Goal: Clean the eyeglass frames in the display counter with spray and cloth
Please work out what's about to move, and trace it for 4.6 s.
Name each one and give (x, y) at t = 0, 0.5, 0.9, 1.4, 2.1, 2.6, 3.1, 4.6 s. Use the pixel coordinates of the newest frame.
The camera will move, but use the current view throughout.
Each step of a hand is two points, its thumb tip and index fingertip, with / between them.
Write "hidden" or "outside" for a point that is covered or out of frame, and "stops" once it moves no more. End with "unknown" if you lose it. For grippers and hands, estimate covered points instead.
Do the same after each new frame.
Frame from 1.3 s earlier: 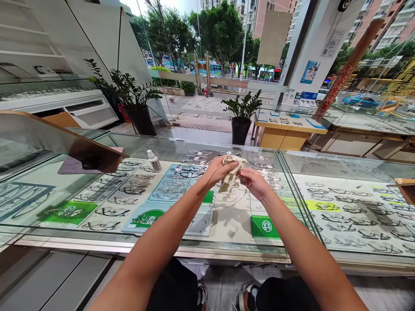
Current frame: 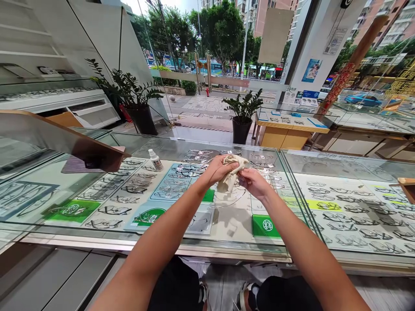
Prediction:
beige cleaning cloth: (231, 171) (231, 166) (231, 163) (234, 170) (231, 160) (215, 155) (160, 192) (151, 198)
thin metal eyeglass frames: (237, 174) (234, 175) (241, 172) (240, 172) (241, 169) (253, 164) (261, 163) (245, 162)
left hand: (240, 165)/(239, 164) (239, 160)/(231, 168) (234, 154)/(231, 162) (242, 165)/(239, 165) (236, 155)/(229, 166) (215, 148)/(214, 152) (165, 187)/(161, 185) (240, 160)/(241, 160)
right hand: (239, 172)/(238, 174) (236, 173)/(240, 176) (245, 167)/(248, 170) (242, 171)/(245, 173) (244, 168)/(245, 172) (259, 158)/(259, 159) (263, 156)/(261, 157) (250, 161)/(250, 162)

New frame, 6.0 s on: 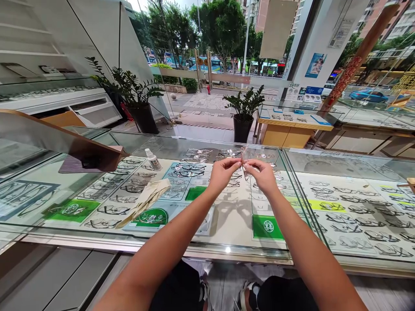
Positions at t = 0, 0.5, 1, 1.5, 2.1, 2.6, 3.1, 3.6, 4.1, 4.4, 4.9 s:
thin metal eyeglass frames: (244, 168) (255, 160) (268, 158) (262, 159) hidden hidden hidden hidden hidden hidden hidden
thin round wire eyeglass frames: hidden hidden hidden hidden (262, 150) (242, 157) (242, 166) (246, 170) (245, 172) (246, 170) (252, 173)
left hand: (243, 164)/(242, 161) (240, 162)/(241, 162) (237, 164)/(235, 170) (236, 163)/(234, 171) (236, 163)/(233, 172) (244, 165)/(242, 165) (239, 164)/(237, 168) (244, 167)/(240, 171) (246, 168)/(241, 172) (246, 168)/(243, 171) (232, 159)/(234, 161)
right hand: (245, 165)/(244, 167) (256, 159)/(255, 162) (268, 154)/(267, 156) (264, 158)/(262, 159) (265, 154)/(260, 153) (246, 167)/(241, 158) (250, 166)/(248, 168) (253, 164)/(252, 172) (247, 168)/(250, 172) (246, 169)/(249, 172) (252, 171)/(253, 174)

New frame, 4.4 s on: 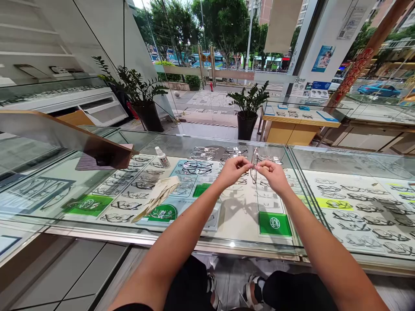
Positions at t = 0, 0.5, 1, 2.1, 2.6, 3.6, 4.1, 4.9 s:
small white spray bottle: (162, 157) (162, 157) (162, 157) (162, 157) (162, 157) (160, 159) (193, 145) (241, 164)
thin round wire eyeglass frames: (254, 168) (259, 171) (262, 170) (265, 161) (264, 170) (269, 174) (265, 163) (256, 173)
left hand: (255, 166)/(250, 169) (240, 158)/(241, 160) (256, 173)/(260, 169) (249, 159)/(251, 161) (246, 158)/(245, 161) (170, 158)/(153, 155) (196, 143)/(194, 139) (248, 157)/(247, 165)
right hand: (254, 167)/(256, 170) (260, 169)/(261, 172) (262, 167)/(263, 170) (276, 154)/(273, 160) (269, 172)/(267, 178) (276, 170)/(276, 172) (266, 166)/(265, 167) (254, 168)/(254, 171)

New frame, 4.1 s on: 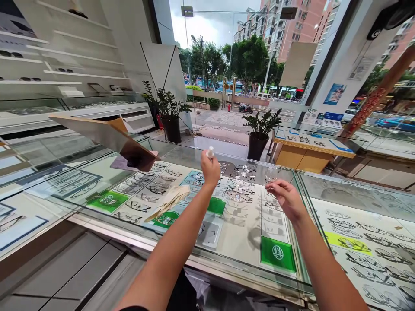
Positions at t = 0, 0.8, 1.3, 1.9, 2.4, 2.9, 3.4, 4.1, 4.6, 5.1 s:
beige cleaning cloth: (170, 200) (170, 200) (170, 200) (170, 200) (170, 200) (170, 200) (170, 200) (176, 203) (235, 188) (254, 188)
small white spray bottle: (210, 158) (250, 180) (252, 180) (255, 179) (208, 171) (177, 166) stops
thin round wire eyeglass frames: (272, 183) (263, 191) (266, 189) (274, 182) (276, 184) (275, 187) (274, 186) (274, 189) (274, 188) (276, 184)
left hand: (212, 157)/(211, 154) (257, 175)/(255, 183) (259, 175)/(255, 184) (262, 178)/(256, 182) unknown
right hand: (273, 185)/(272, 186) (262, 186)/(261, 189) (266, 184)/(265, 186) (275, 179)/(273, 181) (278, 179)/(274, 181) (277, 181)/(274, 182) (276, 183)/(274, 182) (276, 184)/(273, 183) (278, 183)/(275, 183) (280, 181)/(278, 182)

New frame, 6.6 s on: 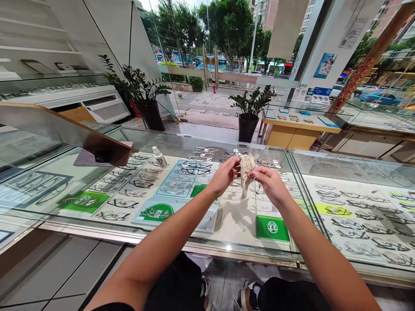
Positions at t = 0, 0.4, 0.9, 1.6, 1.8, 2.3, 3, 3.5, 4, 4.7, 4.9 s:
beige cleaning cloth: (246, 172) (242, 176) (248, 170) (248, 170) (243, 173) (239, 177) (241, 171) (244, 169) stops
thin round wire eyeglass frames: (251, 171) (247, 176) (247, 178) (249, 175) (249, 172) (248, 179) (248, 180) (247, 178) (246, 179) (248, 177) (248, 182)
left hand: (240, 159)/(240, 166) (245, 166)/(241, 163) (249, 172)/(249, 168) (248, 173)/(250, 164) (242, 161)/(248, 161) (248, 170)/(247, 167) (247, 166)/(244, 168) (252, 175)/(248, 169) (245, 165)/(245, 171) (247, 172)/(248, 169) (249, 172)/(247, 169)
right hand: (253, 172)/(251, 175) (248, 176)/(247, 180) (248, 179)/(245, 180) (251, 175)/(248, 177) (253, 173)/(251, 175) (249, 177)/(247, 181) (247, 177)/(247, 181) (247, 178)/(243, 176) (247, 177)/(244, 178) (249, 176)/(246, 178) (246, 179)/(244, 178)

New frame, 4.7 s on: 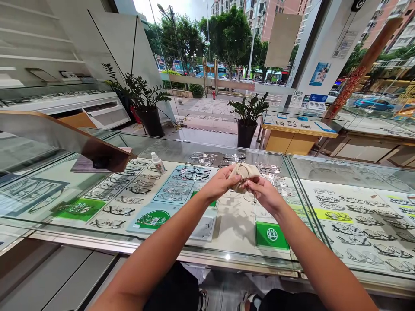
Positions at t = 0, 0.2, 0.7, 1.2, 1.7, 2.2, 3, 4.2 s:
beige cleaning cloth: (244, 175) (243, 176) (241, 178) (242, 178) (243, 178) (244, 175) (249, 188) (236, 179)
thin round wire eyeglass frames: (245, 183) (245, 188) (245, 187) (246, 186) (247, 185) (247, 176) (254, 174) (243, 180)
left hand: (244, 178)/(246, 174) (246, 178)/(245, 175) (246, 179)/(245, 173) (247, 179)/(245, 173) (246, 179)/(246, 171) (237, 162)/(244, 167) (252, 177)/(251, 190) (241, 168)/(238, 175)
right hand: (246, 182)/(244, 184) (243, 185)/(241, 184) (244, 184)/(242, 183) (244, 184)/(241, 184) (246, 182)/(243, 183) (250, 178)/(248, 181) (255, 172)/(254, 175) (243, 181)/(246, 189)

